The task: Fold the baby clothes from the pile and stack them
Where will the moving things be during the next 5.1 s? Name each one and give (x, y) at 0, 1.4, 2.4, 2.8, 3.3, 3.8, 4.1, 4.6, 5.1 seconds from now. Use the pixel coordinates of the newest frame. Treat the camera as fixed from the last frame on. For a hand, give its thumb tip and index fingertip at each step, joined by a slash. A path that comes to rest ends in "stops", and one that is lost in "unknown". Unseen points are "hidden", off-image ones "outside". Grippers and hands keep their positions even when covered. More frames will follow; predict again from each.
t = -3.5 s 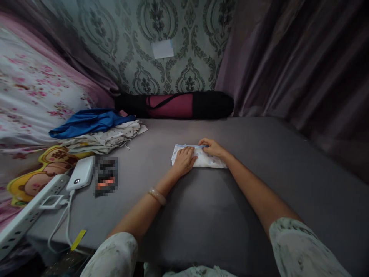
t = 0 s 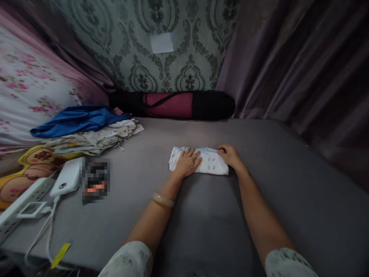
left hand: (201, 159)/(200, 153) (193, 162)/(190, 152) (182, 158)/(179, 150) (175, 157)/(176, 152) (172, 156)/(175, 152) (171, 157)/(174, 153) (171, 157)/(173, 153) (165, 153)/(168, 148) (171, 156)/(175, 150)
right hand: (220, 151)/(217, 149) (199, 162)/(198, 152) (213, 161)/(213, 151) (208, 160)/(210, 150) (198, 160)/(198, 150) (188, 161)/(190, 151) (181, 159)/(184, 150) (169, 157)/(172, 149) (184, 158)/(184, 148)

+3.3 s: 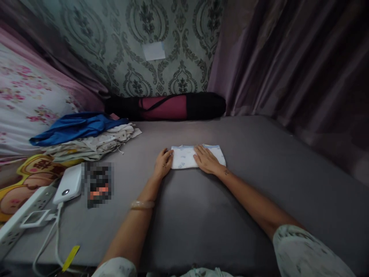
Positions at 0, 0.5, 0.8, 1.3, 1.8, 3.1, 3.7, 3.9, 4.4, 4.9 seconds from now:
white patterned baby garment with blue trim: (195, 157) (195, 157) (195, 157) (195, 157) (195, 157) (198, 156) (199, 143) (197, 149) (195, 153) (194, 152)
left hand: (172, 155)/(174, 151) (171, 156)/(173, 152) (170, 156)/(172, 152) (165, 152)/(167, 148) (171, 154)/(174, 149) (179, 150)/(180, 148) (175, 144)/(180, 142) (174, 158)/(181, 156) (184, 153)/(188, 148) (191, 151)/(189, 144)
right hand: (196, 156)/(196, 147) (187, 158)/(188, 149) (181, 157)/(182, 148) (169, 156)/(171, 148) (183, 155)/(182, 146) (212, 147)/(210, 146) (220, 142)/(211, 141) (219, 151)/(209, 151) (206, 147)/(201, 147) (193, 152)/(191, 144)

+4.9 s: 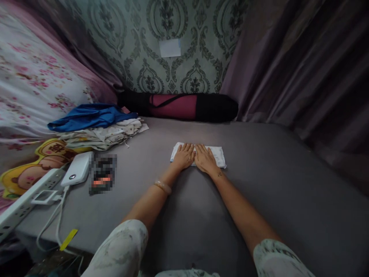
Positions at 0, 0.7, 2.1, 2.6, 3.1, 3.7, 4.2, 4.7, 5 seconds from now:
left hand: (194, 153)/(193, 146) (186, 150)/(181, 143) (180, 149)/(181, 144) (178, 148)/(180, 143) unknown
right hand: (196, 155)/(195, 146) (202, 153)/(210, 147) (196, 152)/(199, 145) (189, 151)/(192, 144) (181, 149)/(186, 142) (172, 151)/(175, 142) (179, 148)/(182, 140) (195, 155)/(195, 147) (198, 154)/(199, 145)

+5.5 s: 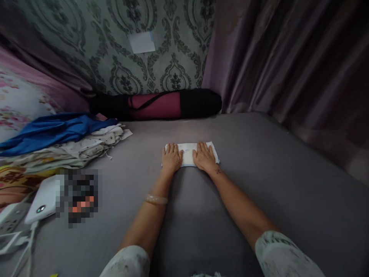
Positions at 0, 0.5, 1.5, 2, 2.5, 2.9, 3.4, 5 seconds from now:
white patterned baby garment with blue trim: (190, 154) (190, 154) (189, 155) (249, 160) (314, 166) (312, 168) (296, 169) (296, 169)
left hand: (182, 151)/(176, 145) (174, 150)/(166, 145) (171, 153)/(168, 153) (230, 150)/(226, 150) (286, 164)/(281, 159) (287, 168)/(281, 164) (277, 174)/(275, 173) unknown
right hand: (194, 151)/(198, 143) (199, 148)/(207, 143) (208, 154)/(209, 151) (270, 160)/(269, 153) (346, 161)/(343, 154) (343, 162)/(340, 153) (341, 162)/(335, 160) unknown

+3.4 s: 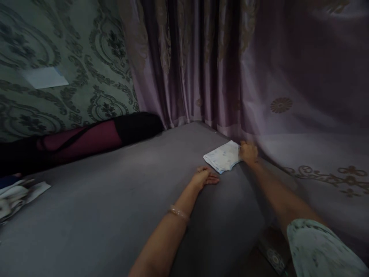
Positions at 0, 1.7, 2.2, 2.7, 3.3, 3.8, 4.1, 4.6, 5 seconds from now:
blue Pepsi T-shirt: (7, 182) (7, 182) outside outside (106, 188) (107, 194) (108, 189) (118, 164) (115, 131)

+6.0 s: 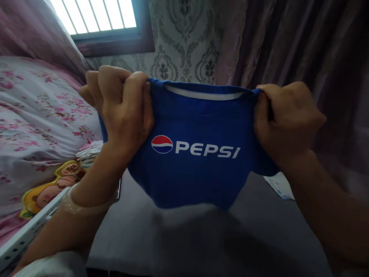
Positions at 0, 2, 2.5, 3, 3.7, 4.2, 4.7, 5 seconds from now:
right hand: (263, 99)/(252, 89) (214, 155)/(218, 155) (218, 153)/(219, 156) (221, 154)/(222, 153) (203, 154)/(203, 151) (197, 162)/(198, 154) (210, 225)/(200, 204) (230, 218)/(222, 210)

